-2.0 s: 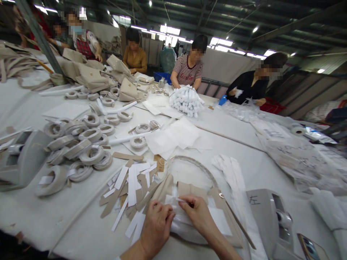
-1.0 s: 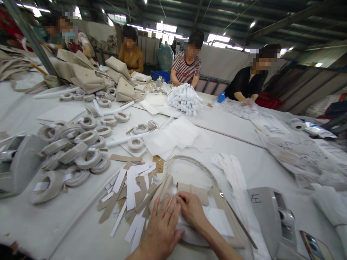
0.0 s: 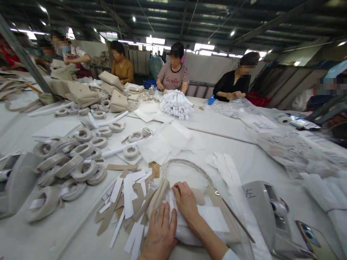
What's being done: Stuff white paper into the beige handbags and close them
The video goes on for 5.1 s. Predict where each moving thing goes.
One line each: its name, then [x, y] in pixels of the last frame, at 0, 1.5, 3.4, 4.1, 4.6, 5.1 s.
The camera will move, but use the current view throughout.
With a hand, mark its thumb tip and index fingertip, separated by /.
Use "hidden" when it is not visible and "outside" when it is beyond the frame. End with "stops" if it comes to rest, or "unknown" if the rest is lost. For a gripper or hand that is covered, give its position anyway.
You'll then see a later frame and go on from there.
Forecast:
right hand: [175, 189]/[173, 190] [321, 250]/[309, 255] [258, 239]/[255, 240] [177, 201]/[175, 205] [172, 200]/[171, 196] unknown

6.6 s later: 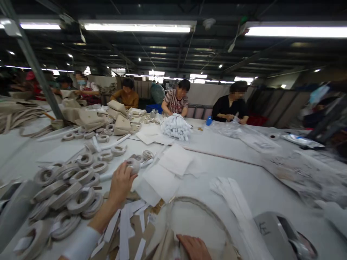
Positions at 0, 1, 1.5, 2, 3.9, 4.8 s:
coiled beige strap: [132, 166] [192, 206] hidden hidden [203, 209] [195, 206]
left hand: [136, 175]/[134, 171] [186, 208]/[187, 198] [143, 189]/[149, 183] [120, 194]/[120, 194] [193, 198]/[194, 199] [193, 199]/[193, 194]
right hand: [178, 259]/[176, 236] [196, 213]/[193, 211] unknown

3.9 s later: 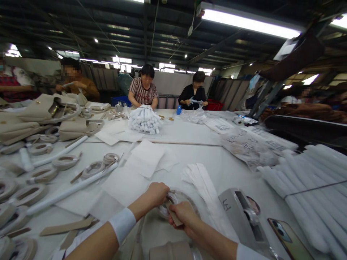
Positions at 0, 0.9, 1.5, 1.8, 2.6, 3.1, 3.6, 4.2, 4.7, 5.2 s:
coiled beige strap: [173, 204] [166, 204] [167, 206] [167, 207] [166, 205] stops
small white paper strip: hidden [169, 207] [168, 209] [165, 206] [165, 192] [166, 193] [166, 188] [164, 188] [164, 189] [165, 193]
left hand: [163, 196]/[165, 196] [164, 197]/[164, 191] [164, 197]/[162, 194] [163, 197]/[161, 192] [164, 197]/[163, 192] [161, 195]/[163, 192] [163, 192]/[163, 192] [166, 181]/[162, 188] [165, 179]/[162, 185] [162, 181]/[163, 185]

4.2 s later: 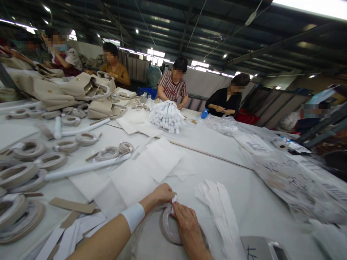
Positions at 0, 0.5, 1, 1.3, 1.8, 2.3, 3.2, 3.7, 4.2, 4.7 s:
coiled beige strap: [173, 224] [173, 223] [174, 222] [174, 221] [174, 220] [174, 219] [173, 222] [171, 228] [177, 248] outside
small white paper strip: [174, 201] [173, 202] [174, 207] [174, 207] [174, 206] [173, 206] [172, 206] [173, 215] [174, 229] [186, 252]
left hand: [177, 194]/[171, 199] [176, 190]/[172, 195] [173, 190]/[172, 196] [173, 191]/[172, 196] [173, 191]/[173, 197] [173, 203]/[174, 202] [169, 210]/[172, 204] [169, 208]/[172, 208] [170, 234]/[175, 229] [177, 259]/[188, 254]
right hand: [177, 212]/[172, 203] [177, 211]/[170, 205] [176, 210]/[171, 201] [175, 208]/[171, 204] [176, 207]/[173, 200] [176, 206]/[175, 210] [176, 210]/[174, 208] [178, 216]/[175, 210] outside outside

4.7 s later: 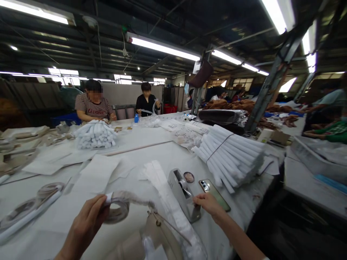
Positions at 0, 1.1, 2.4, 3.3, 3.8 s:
beige handbag: [146, 246] [131, 247] [122, 258] [112, 243] [115, 235]
white paper wrapping sheet: [155, 253] [143, 253] outside hidden hidden
coiled beige strap: [115, 209] [117, 207] [110, 198] [123, 200] [124, 198]
small white paper strip: [108, 199] [114, 198] [104, 203] [116, 196] [117, 195]
left hand: [106, 207]/[107, 197] [117, 202]/[115, 203] [113, 203]/[114, 204] [118, 199]/[118, 198] [117, 197]/[118, 197]
right hand: [192, 198]/[194, 204] [199, 210]/[200, 218] [185, 220]/[185, 223] [119, 201]/[120, 200] [118, 198]/[121, 200]

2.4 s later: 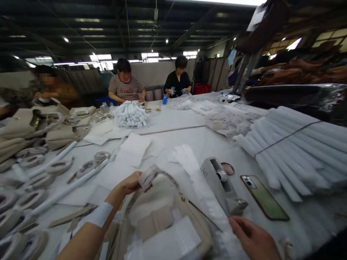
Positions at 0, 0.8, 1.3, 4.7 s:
beige handbag: [160, 233] [150, 216] [152, 209] [185, 124]
white paper wrapping sheet: [165, 243] hidden hidden [180, 122]
coiled beige strap: [147, 178] [159, 182] [159, 180] [197, 113]
small white paper strip: [143, 181] [152, 176] [153, 175] hidden
left hand: [150, 182]/[151, 183] [155, 180]/[154, 179] [154, 179]/[154, 178] [171, 123]/[166, 125]
right hand: [232, 224]/[230, 226] [155, 182]/[156, 181] [154, 179]/[156, 180] unknown

